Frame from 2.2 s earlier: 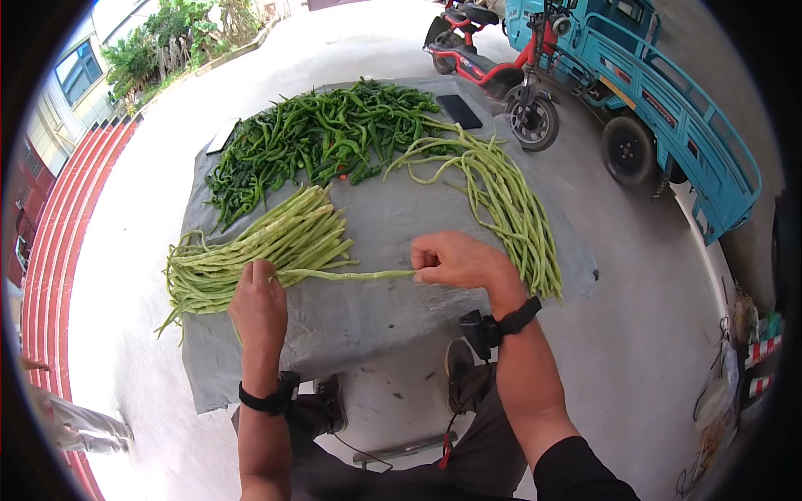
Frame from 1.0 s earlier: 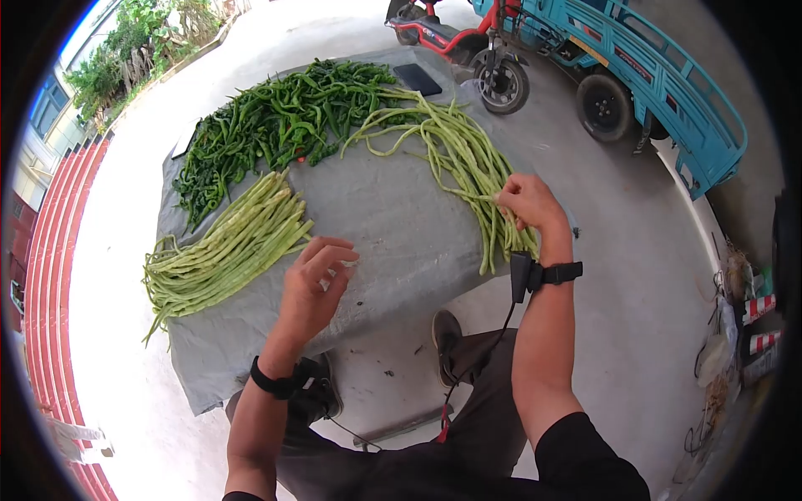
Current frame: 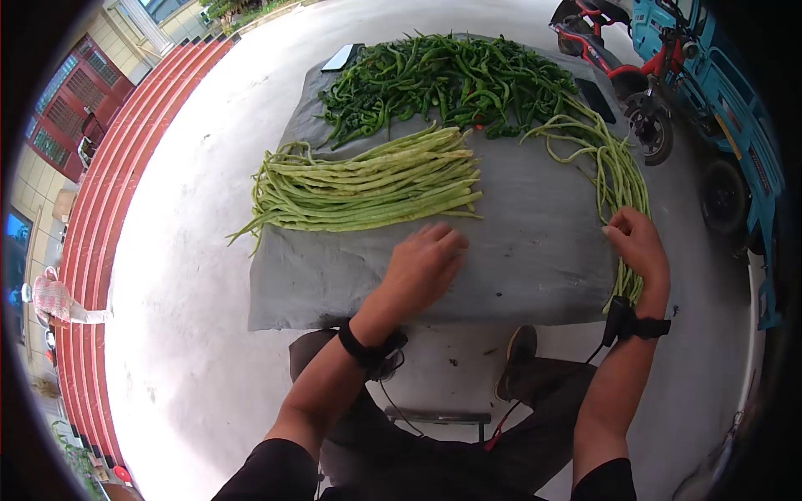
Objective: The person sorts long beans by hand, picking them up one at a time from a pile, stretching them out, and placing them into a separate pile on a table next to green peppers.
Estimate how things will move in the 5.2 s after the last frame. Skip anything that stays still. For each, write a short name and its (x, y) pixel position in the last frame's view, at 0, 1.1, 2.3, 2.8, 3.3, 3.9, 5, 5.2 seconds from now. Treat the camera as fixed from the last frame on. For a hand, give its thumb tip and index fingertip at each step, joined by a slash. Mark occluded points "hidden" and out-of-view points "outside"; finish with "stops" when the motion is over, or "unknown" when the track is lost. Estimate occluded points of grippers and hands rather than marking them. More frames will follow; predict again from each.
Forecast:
pale green long bean: hidden (362, 221) (359, 224) (367, 226) (375, 222) (382, 231) (396, 199) (411, 205)
left hand: (456, 260)/(461, 247) (407, 231)/(405, 215) (413, 229)/(424, 215) (436, 239)/(449, 219) (465, 259)/(472, 245) (449, 225)/(462, 213) (390, 197)/(407, 187) (380, 192)/(401, 185)
right hand: (608, 231)/(616, 230) (588, 228)/(596, 223) (532, 221)/(536, 202) (504, 243)/(502, 222) (514, 225)/(520, 215) (528, 217)/(532, 214) (538, 232)/(543, 227) (563, 225)/(567, 216)

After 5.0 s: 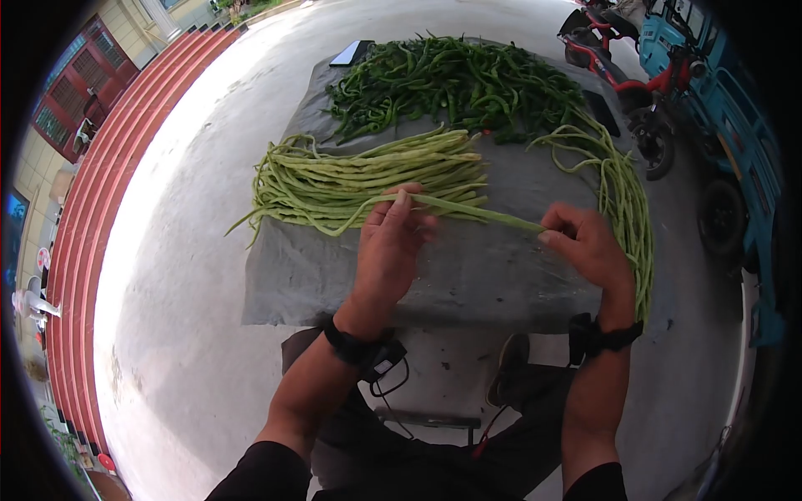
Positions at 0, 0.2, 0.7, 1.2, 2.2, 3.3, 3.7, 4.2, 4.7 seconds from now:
pale green long bean: (403, 198) (419, 205) (440, 229) (493, 205) (617, 223) hidden hidden hidden hidden
left hand: (398, 195)/(416, 186) (389, 190)/(409, 184) (412, 214)/(426, 214) (423, 220)/(443, 223) (493, 266)/(500, 269) (462, 259)/(461, 237) (437, 244)/(432, 215) (432, 239)/(427, 216) (426, 237)/(423, 225)
right hand: (544, 239)/(549, 235) (567, 234)/(572, 226) (562, 233)/(566, 227) (583, 232)/(588, 228) (652, 264)/(656, 266) (595, 236)/(603, 231) (584, 236)/(592, 230) stops

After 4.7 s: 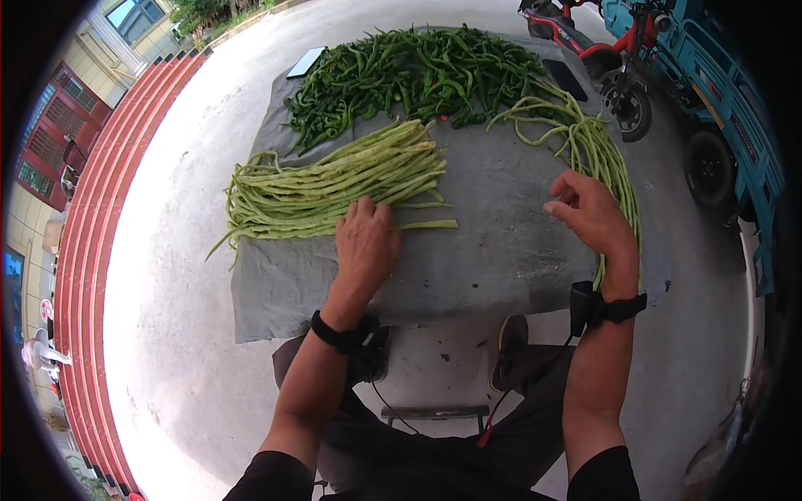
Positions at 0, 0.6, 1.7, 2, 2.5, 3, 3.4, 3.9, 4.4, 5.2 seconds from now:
pale green long bean: (336, 230) (352, 249) (392, 235) (393, 237) (384, 231) (408, 233) (426, 209) (541, 99) (606, 171) hidden
left hand: (392, 233)/(386, 222) (415, 244)/(411, 238) (361, 246)/(349, 228) (361, 247)/(358, 237) (354, 238)/(354, 228) (359, 242)/(362, 232) (343, 205)/(342, 187) (504, 65)/(522, 21) (550, 194)/(567, 187) (457, 271)/(464, 266)
right hand: (550, 209)/(560, 200) (485, 227)/(488, 204) (541, 204)/(544, 206) (540, 226)/(540, 214) (524, 226)/(526, 217) (547, 211)/(548, 206) (555, 225)/(556, 215) (617, 231)/(619, 224) (633, 245)/(636, 252) (620, 230)/(630, 233)

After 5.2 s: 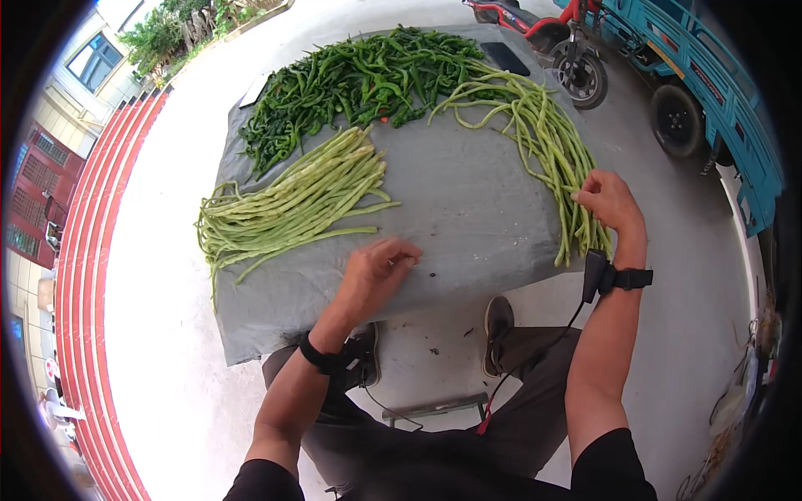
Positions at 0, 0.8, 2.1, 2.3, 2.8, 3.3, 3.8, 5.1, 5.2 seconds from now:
pale green long bean: (305, 240) (293, 245) (301, 245) (305, 244) (329, 235) (338, 231) (366, 233) (538, 165) (535, 168)
left hand: (408, 263)/(414, 257) (342, 241)/(345, 229) (357, 240)/(354, 227) (359, 237)/(353, 224) (386, 241)/(397, 236) (351, 230)/(364, 225) (362, 235)/(374, 229) (403, 257)/(405, 250) (405, 257)/(407, 251)
right hand: (576, 194)/(587, 196) (507, 190)/(516, 183) (389, 228)/(393, 219) (395, 222)/(401, 214) (413, 199)/(423, 199) (427, 220)/(429, 213) (393, 244)/(399, 232) (571, 195)/(585, 203) (573, 195)/(587, 202)

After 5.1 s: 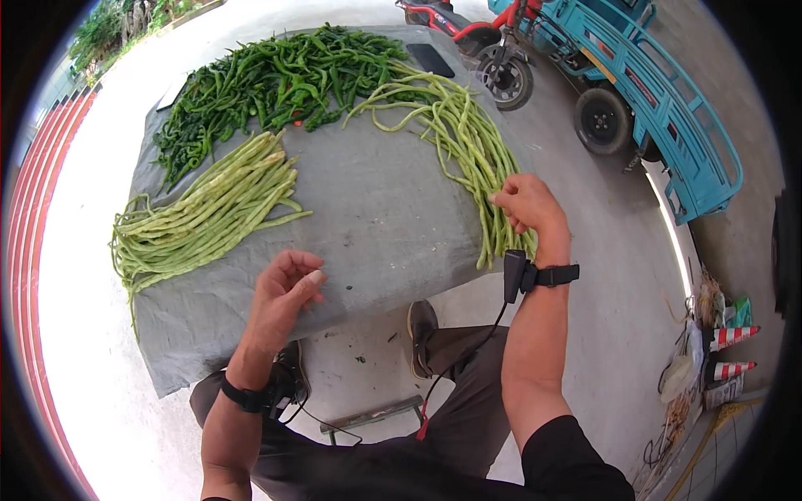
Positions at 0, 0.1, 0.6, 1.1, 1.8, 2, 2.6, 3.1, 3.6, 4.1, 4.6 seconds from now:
pale green long bean: hidden hidden hidden (198, 272) (206, 272) (208, 274) (200, 290) (226, 268) (247, 250) (306, 213) (364, 109)
left hand: (318, 273)/(319, 264) (319, 273)/(322, 265) (283, 267)/(276, 250) (249, 257)/(236, 239) (252, 258)/(245, 252) (262, 255)/(255, 249) (277, 265)/(269, 253) (311, 286)/(305, 273) (268, 253)/(285, 240) (208, 241)/(226, 220) (258, 73)/(277, 68)
right hand: (493, 198)/(508, 205) (495, 198)/(509, 204) (452, 190)/(463, 189) (431, 192)/(440, 187) (407, 196)/(416, 186) (367, 205)/(370, 189) (304, 262)/(296, 243) (383, 189)/(383, 180) (429, 166)/(425, 155) (474, 190)/(477, 186) (522, 186)/(528, 180)

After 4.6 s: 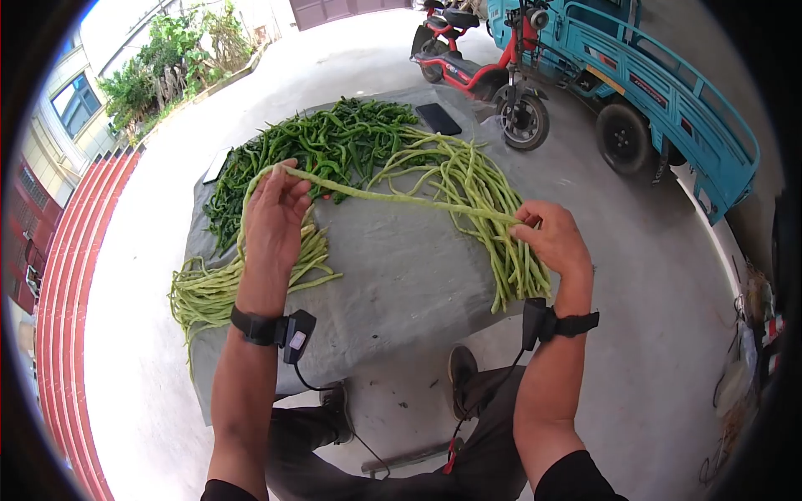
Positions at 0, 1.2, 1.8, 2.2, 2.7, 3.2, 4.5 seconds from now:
pale green long bean: (357, 193) (488, 192) hidden hidden hidden hidden hidden
pale green long bean: hidden hidden (252, 308) (252, 308) (247, 312) (251, 315) (267, 333)
left hand: (277, 169)/(291, 162) (365, 291)/(374, 287) (353, 312)/(353, 299) (293, 292)/(290, 278) (278, 297)/(276, 288) (277, 291)/(272, 288) (322, 316)/(320, 304)
right hand: (514, 232)/(522, 224) (523, 243)/(534, 251) (471, 218)/(481, 223) (430, 222)/(438, 225) (397, 237)/(403, 235) (389, 243)/(396, 240) (346, 293)/(355, 293)

